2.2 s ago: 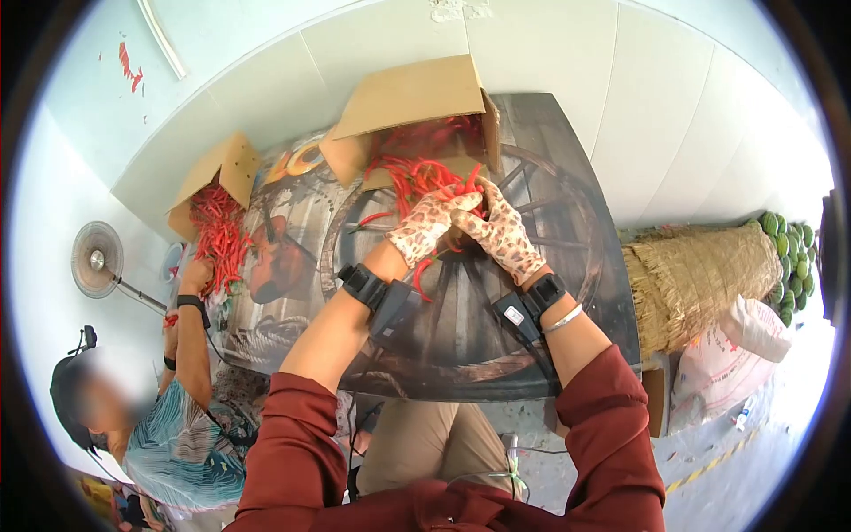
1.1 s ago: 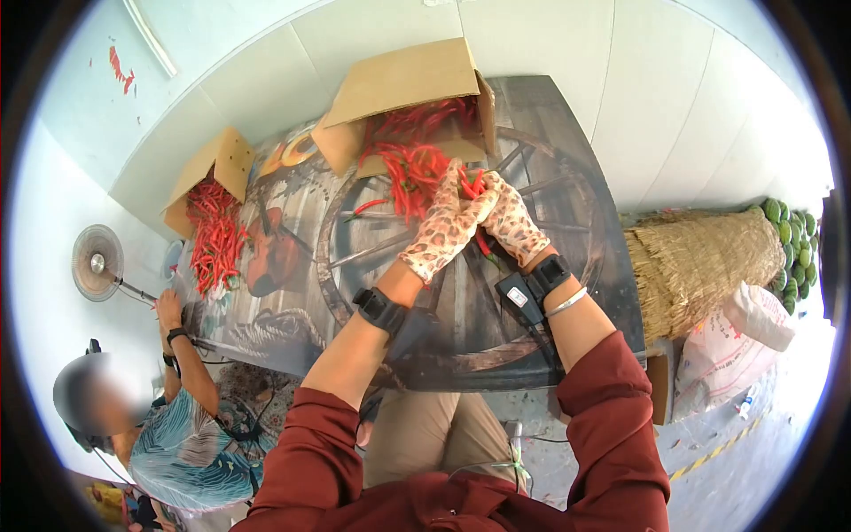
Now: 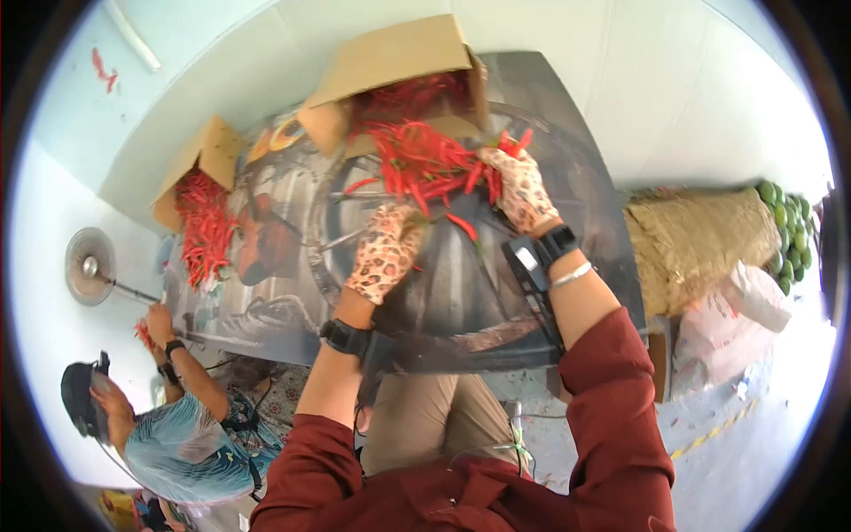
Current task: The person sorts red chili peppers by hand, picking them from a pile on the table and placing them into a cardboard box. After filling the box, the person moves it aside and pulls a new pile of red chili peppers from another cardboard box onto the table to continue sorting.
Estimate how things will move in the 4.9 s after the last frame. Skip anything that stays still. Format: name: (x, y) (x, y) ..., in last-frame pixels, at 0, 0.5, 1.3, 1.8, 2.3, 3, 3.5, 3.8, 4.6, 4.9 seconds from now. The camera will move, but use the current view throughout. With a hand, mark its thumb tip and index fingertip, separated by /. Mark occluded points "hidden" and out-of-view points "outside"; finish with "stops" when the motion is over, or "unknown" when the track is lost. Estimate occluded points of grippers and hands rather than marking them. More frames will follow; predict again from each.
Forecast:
bunch of red chili peppers: (497, 162) (575, 220) (629, 377) hidden hidden hidden hidden hidden hidden hidden
left hand: (413, 231)/(412, 212) (415, 224)/(414, 212) (416, 224)/(416, 212) (408, 223)/(409, 207) (406, 221)/(405, 205) (410, 225)/(407, 213) (393, 212)/(392, 197) (393, 214)/(393, 203) (422, 179)/(420, 165) (420, 181)/(425, 168)
right hand: (481, 159)/(477, 155) (564, 226)/(560, 218) (623, 377)/(630, 373) (757, 334)/(751, 327) unknown

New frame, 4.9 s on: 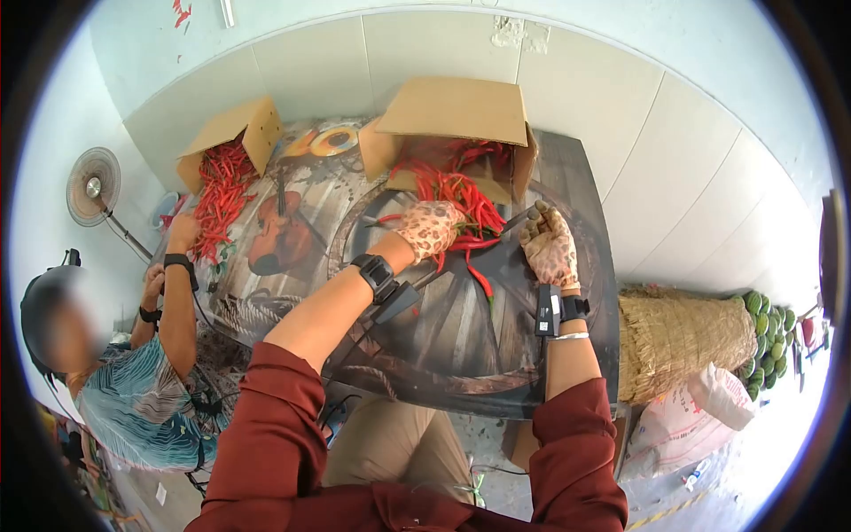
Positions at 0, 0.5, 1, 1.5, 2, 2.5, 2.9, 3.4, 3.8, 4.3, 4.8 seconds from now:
red chili pepper: hidden hidden hidden (481, 216) (492, 215) (586, 353) (647, 458) hidden hidden hidden hidden
left hand: (451, 232)/(458, 222) (468, 194)/(470, 190) (456, 211)/(462, 206) (446, 210)/(457, 215) (457, 239)/(463, 224) (462, 221)/(469, 220) (463, 221)/(472, 223) (468, 223)/(474, 224) (466, 239)/(473, 231) (473, 234)/(478, 235) (487, 276)/(498, 271)
right hand: (553, 209)/(539, 204) (545, 209)/(532, 203) (479, 238)/(471, 231) (480, 231)/(474, 230) (491, 233)/(480, 227) (600, 370)/(582, 355) (642, 462)/(644, 455) (667, 398)/(667, 386) (589, 220)/(563, 224) (532, 214)/(519, 219) (534, 215)/(519, 217)

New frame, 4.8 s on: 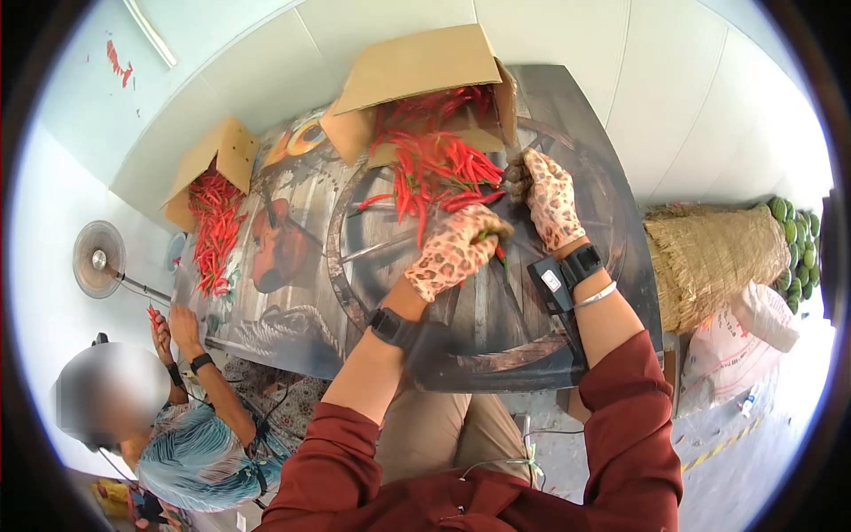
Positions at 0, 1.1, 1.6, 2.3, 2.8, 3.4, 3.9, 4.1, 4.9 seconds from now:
bunch of red chili peppers: hidden hidden (412, 179) (419, 181) (451, 169) (482, 186) (484, 194) (501, 198) (531, 220)
left hand: (492, 235)/(503, 227) (368, 205)/(360, 187) (376, 183)/(365, 179) (413, 195)/(410, 191) (459, 187)/(452, 171) (487, 220)/(465, 179) (485, 217)/(469, 176) (425, 183)/(423, 156) (374, 185)/(377, 176)
right hand: (528, 155)/(513, 161) (522, 156)/(510, 161) (519, 158)/(509, 160) (517, 160)/(507, 160) (482, 188)/(472, 173) (470, 197)/(461, 182) (475, 196)/(467, 175) (490, 186)/(483, 172) (527, 205)/(518, 196)

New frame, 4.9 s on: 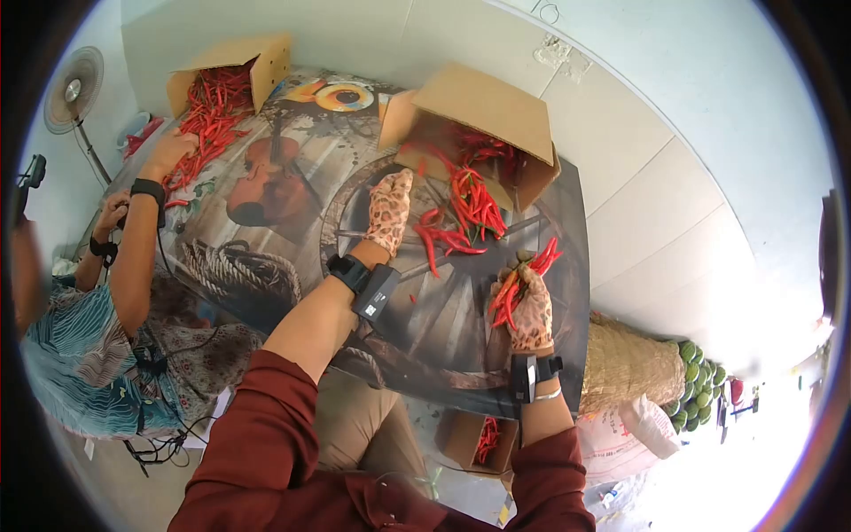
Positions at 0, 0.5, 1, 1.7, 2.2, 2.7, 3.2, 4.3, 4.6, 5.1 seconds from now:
bunch of red chili peppers: (521, 282) (587, 437) (545, 464) hidden hidden hidden hidden hidden hidden hidden
red chili pepper: hidden hidden hidden hidden hidden (462, 200) (499, 249) hidden hidden hidden
left hand: (405, 185)/(409, 178) (408, 183)/(411, 180) (385, 192)/(400, 170) (414, 185)/(423, 186) (411, 195)/(417, 182) (420, 192)/(420, 188) (416, 197)/(419, 186) (414, 193)/(425, 183) (419, 196)/(424, 191) (423, 195)/(419, 192)
right hand: (527, 270)/(520, 260) (596, 430)/(598, 410) (551, 454)/(557, 450) (580, 431)/(581, 426) (527, 289)/(522, 276) (462, 215)/(478, 209) (515, 274)/(514, 280) (601, 431)/(596, 427) (593, 306)/(579, 302) (527, 225)/(514, 223)

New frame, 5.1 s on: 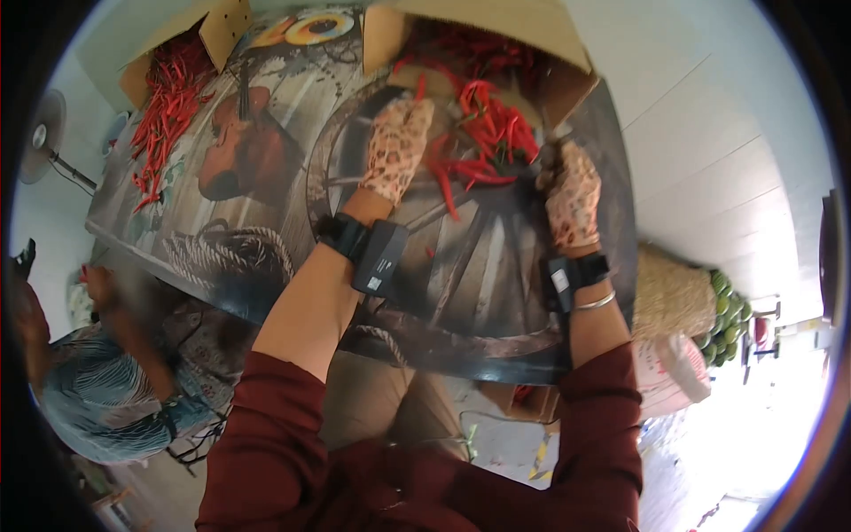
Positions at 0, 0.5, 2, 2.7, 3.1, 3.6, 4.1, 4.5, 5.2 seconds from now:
pile of red chili peppers: (479, 56) (479, 56) (498, 60) (493, 98) (484, 114) (481, 146) (475, 156) (462, 157) (462, 157)
red chili pepper: hidden hidden hidden hidden (568, 274) (568, 274) (568, 274) (568, 274) (480, 309)
left hand: (427, 117)/(422, 114) (429, 113)/(438, 94) (487, 73)/(492, 35) (509, 100)/(500, 54) (506, 131)/(501, 87) (491, 168)/(497, 116) (444, 164)/(441, 113) (413, 235)/(403, 190) (389, 282)/(385, 239)

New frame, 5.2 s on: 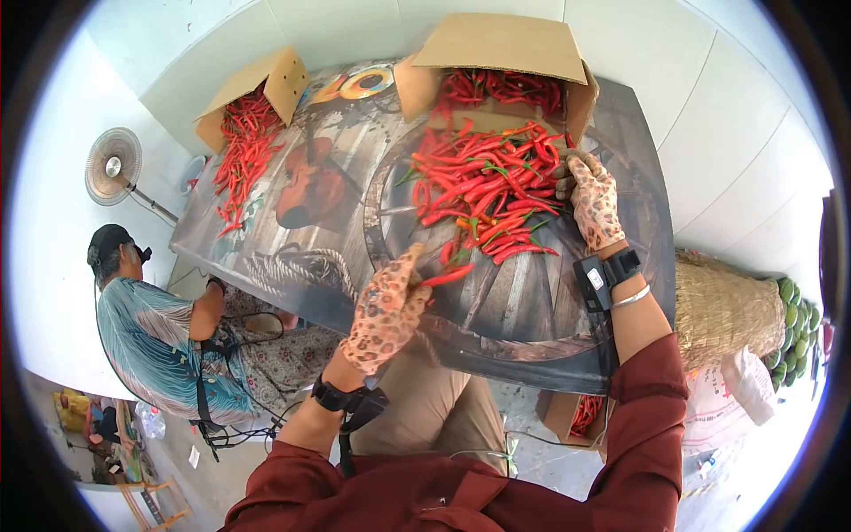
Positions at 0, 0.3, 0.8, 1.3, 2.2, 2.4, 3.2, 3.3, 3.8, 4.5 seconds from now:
red chili pepper: (447, 277) (385, 236) (472, 314) (448, 305) (390, 161) (380, 148) (370, 142) (366, 144) (347, 151) (343, 152)
left hand: (423, 288)/(419, 251) (379, 265)/(373, 236) (459, 328)/(469, 311) (441, 315)/(454, 295) (415, 179)/(419, 181) (408, 160)/(417, 163) (387, 153)/(406, 146) (395, 157)/(404, 152) (387, 154)/(395, 155) (387, 155)/(398, 152)
right hand: (571, 159)/(562, 154) (570, 159)/(561, 154) (569, 160)/(560, 155) (569, 161)/(560, 155) (567, 162)/(557, 155) (567, 162)/(558, 155) (573, 161)/(563, 155) (579, 162)/(568, 156) (587, 161)/(581, 161) (550, 164)/(566, 138)

